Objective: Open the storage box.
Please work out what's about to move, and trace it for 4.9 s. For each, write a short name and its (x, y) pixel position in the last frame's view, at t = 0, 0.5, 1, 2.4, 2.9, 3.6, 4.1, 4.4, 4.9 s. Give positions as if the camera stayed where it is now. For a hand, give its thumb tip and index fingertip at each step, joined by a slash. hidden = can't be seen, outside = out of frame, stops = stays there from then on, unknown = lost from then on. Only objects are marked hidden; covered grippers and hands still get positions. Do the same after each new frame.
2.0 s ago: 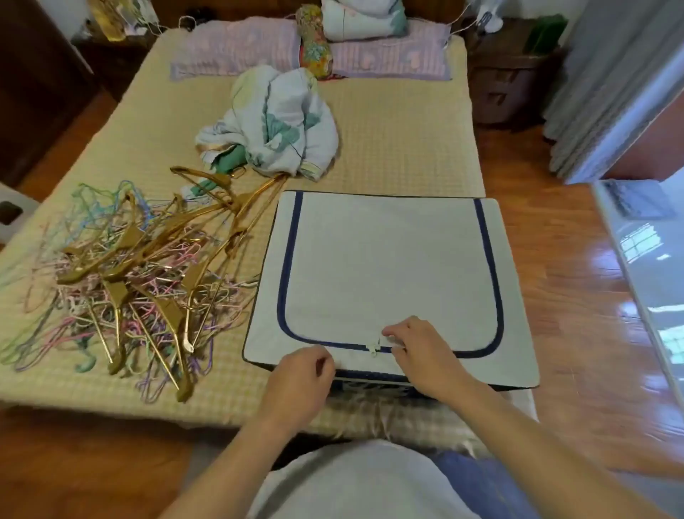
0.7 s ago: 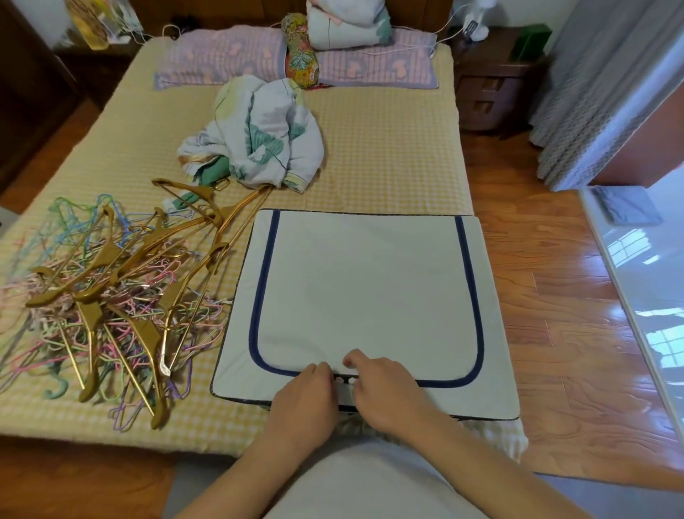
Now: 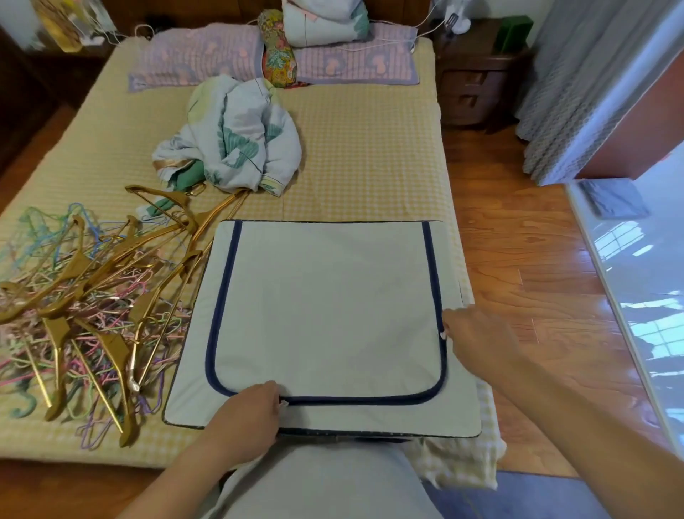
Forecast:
grey and navy fabric storage box: (326, 324) (327, 324) (331, 326) (320, 326) (292, 320) (308, 288) (331, 268) (330, 298) (333, 313)
left hand: (274, 401)/(280, 411) (276, 398)/(280, 411) (275, 404)/(269, 423) (241, 243)/(237, 236) (214, 296)/(221, 267) (174, 122)/(187, 117) (257, 241)/(259, 200) (246, 248)/(251, 209) (246, 238)/(252, 207)
right hand: (470, 330)/(455, 335) (445, 220)/(440, 216) (297, 403)/(285, 381) (286, 395)/(288, 394) (265, 340)/(262, 318) (421, 208)/(412, 196) (386, 233)/(384, 199) (416, 239)/(407, 209) (419, 219)/(416, 214)

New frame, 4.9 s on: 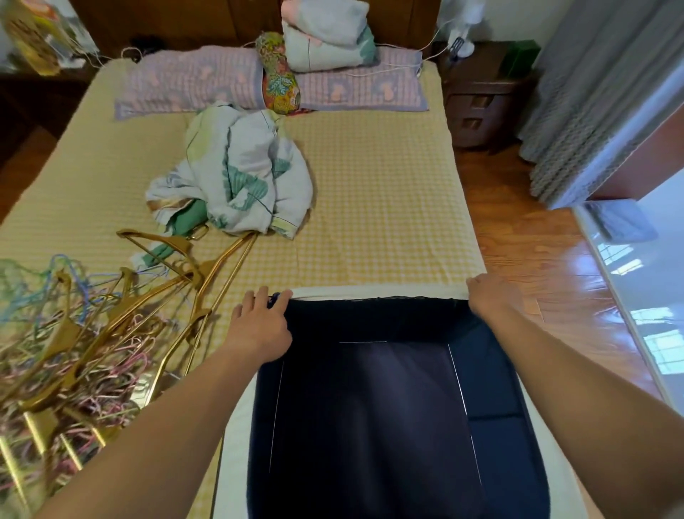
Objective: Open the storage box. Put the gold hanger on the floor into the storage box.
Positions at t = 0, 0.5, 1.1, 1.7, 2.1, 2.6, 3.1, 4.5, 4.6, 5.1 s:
grey and navy fabric storage box: (387, 407) (400, 428) (400, 428) (400, 428) (400, 428) hidden hidden hidden hidden hidden
left hand: (282, 323)/(285, 283) (273, 504)/(261, 450) outside/(253, 495) outside outside outside outside outside outside outside
right hand: (481, 293)/(473, 282) (457, 442)/(453, 413) (473, 510)/(459, 489) outside outside outside outside outside outside outside

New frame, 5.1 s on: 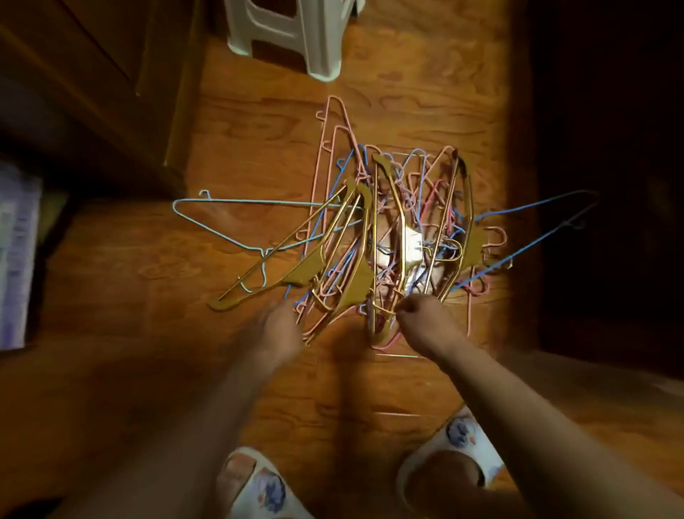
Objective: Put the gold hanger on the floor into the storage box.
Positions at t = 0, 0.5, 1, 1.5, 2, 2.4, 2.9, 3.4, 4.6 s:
gold hanger: (299, 265) (292, 257) (287, 226) (278, 276) (277, 315) (264, 305) (257, 285) (287, 310) (300, 310)
gold hanger: (353, 280) (353, 280) (353, 280) (353, 280) (353, 280) (353, 280) (333, 269) (308, 298) (312, 303)
left hand: (292, 324)/(296, 311) (277, 270)/(284, 260) (295, 251)/(272, 248) (299, 272)/(307, 234) (275, 265)/(294, 258) (274, 264)/(292, 257) (254, 226)/(276, 220) (293, 226)/(310, 219) (310, 238)/(334, 224)
right hand: (401, 313)/(392, 320) (404, 281)/(396, 288) (348, 192)/(337, 230) (294, 220)/(291, 247) (386, 278)/(387, 280) (401, 313)/(400, 324) (348, 256)/(353, 277) (294, 229)/(307, 247) (423, 310)/(433, 311)

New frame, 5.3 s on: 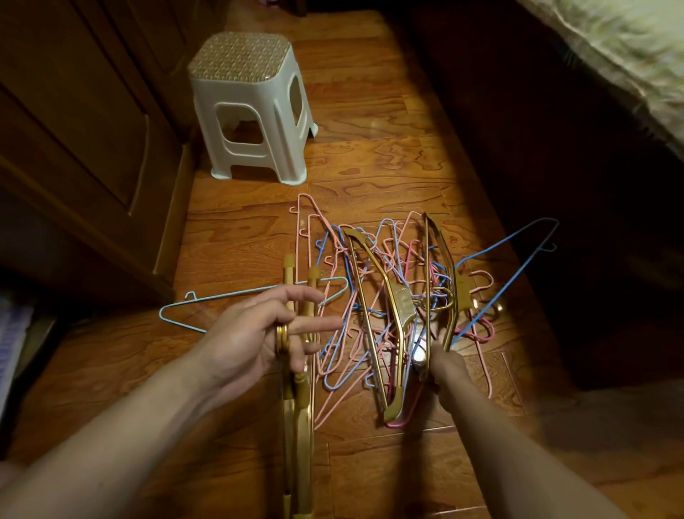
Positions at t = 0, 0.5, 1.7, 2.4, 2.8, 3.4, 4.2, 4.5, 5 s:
gold hanger: (287, 375) (280, 369) (229, 346) (255, 378) (249, 369) (248, 378) hidden hidden hidden
gold hanger: (305, 375) (301, 364) (242, 337) (268, 367) (261, 355) (284, 334) hidden hidden hidden
gold hanger: (453, 294) (451, 274) (246, 321) (278, 366) (272, 353) hidden hidden hidden hidden
gold hanger: (395, 308) (395, 308) (395, 308) (395, 308) (383, 271) (521, 103) hidden hidden hidden
left hand: (295, 320)/(323, 305) (299, 308)/(323, 306) (215, 253)/(221, 235) (259, 290)/(277, 289) (262, 290)/(278, 287) (265, 202)/(291, 167) unknown
right hand: (435, 342)/(427, 359) (432, 330)/(419, 344) (301, 372)/(312, 373) (389, 373)/(398, 377) (370, 333)/(375, 332) (595, 287)/(613, 271) unknown

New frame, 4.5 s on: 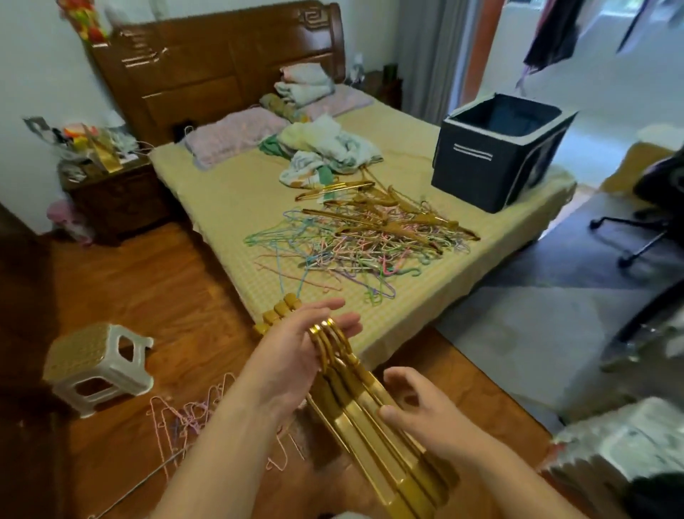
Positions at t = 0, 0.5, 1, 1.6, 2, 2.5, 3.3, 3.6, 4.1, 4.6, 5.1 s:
gold hanger: (324, 396) (470, 273) (556, 183) (585, 126) (554, 86) (523, 70) (528, 87) (517, 105) (504, 122) stops
gold hanger: (340, 392) (482, 275) (569, 186) (594, 126) (562, 85) (528, 70) (524, 85) (512, 104) (499, 121) stops
gold hanger: (358, 391) (498, 276) (581, 194) (605, 122) (571, 80) (541, 58) (534, 74) (519, 96) (499, 118) stops
gold hanger: (376, 391) (511, 282) (594, 195) (610, 131) (577, 85) (532, 71) (506, 78) (509, 112) (472, 161) stops
left hand: (331, 311)/(347, 304) (497, 197)/(511, 200) (620, 126)/(635, 131) (600, 83)/(596, 84) (567, 76)/(564, 83) (541, 65)/(528, 70) (529, 90)/(527, 85) (520, 106)/(514, 106) (505, 121)/(497, 125) stops
right hand: (378, 404)/(380, 369) (483, 279)/(479, 265) (566, 190)/(558, 189) (595, 124)/(586, 121) (563, 80)/(549, 82) (532, 67)/(522, 67) (522, 77)/(516, 74) (526, 112)/(515, 110) (486, 153)/(477, 157) (496, 172)/(485, 177) (487, 170)/(481, 174)

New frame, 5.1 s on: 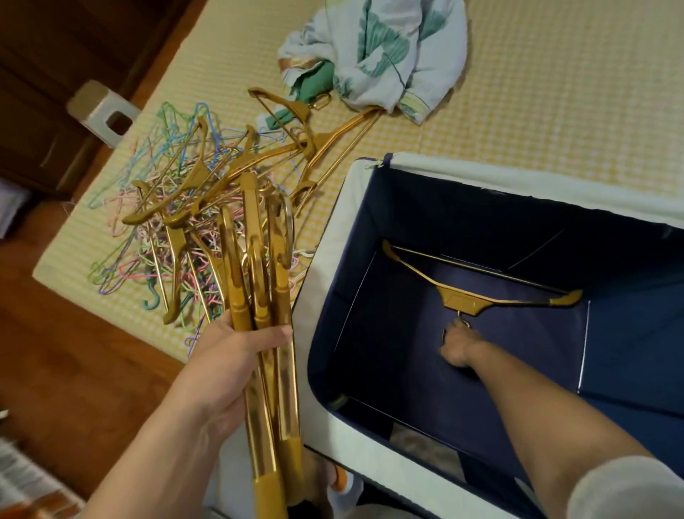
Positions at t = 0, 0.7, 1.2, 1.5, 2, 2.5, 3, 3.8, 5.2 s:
gold hanger: (242, 332) (222, 348) (125, 281) (188, 302) (217, 326) (252, 284) (376, 298) (235, 310) (258, 312)
gold hanger: (262, 316) (261, 321) (162, 264) (219, 287) (239, 314) (284, 263) (522, 307) (498, 331) (463, 344)
gold hanger: (283, 316) (308, 290) (472, 341) (472, 320) (428, 381) (436, 395) stops
left hand: (295, 332)/(294, 315) (311, 368)/(314, 332) (200, 316)/(190, 301) (243, 335)/(238, 328) (266, 344)/(262, 338) (299, 332)/(301, 293) (426, 394)/(432, 327) (280, 327)/(281, 308) (290, 344)/(291, 322)
right hand: (442, 342)/(451, 332) (373, 240)/(356, 157) (530, 347)/(521, 331) (528, 345)/(520, 333) (465, 381)/(458, 367) (418, 314)/(410, 291) (489, 340)/(495, 296) (502, 347)/(493, 347) (494, 363)/(480, 343)

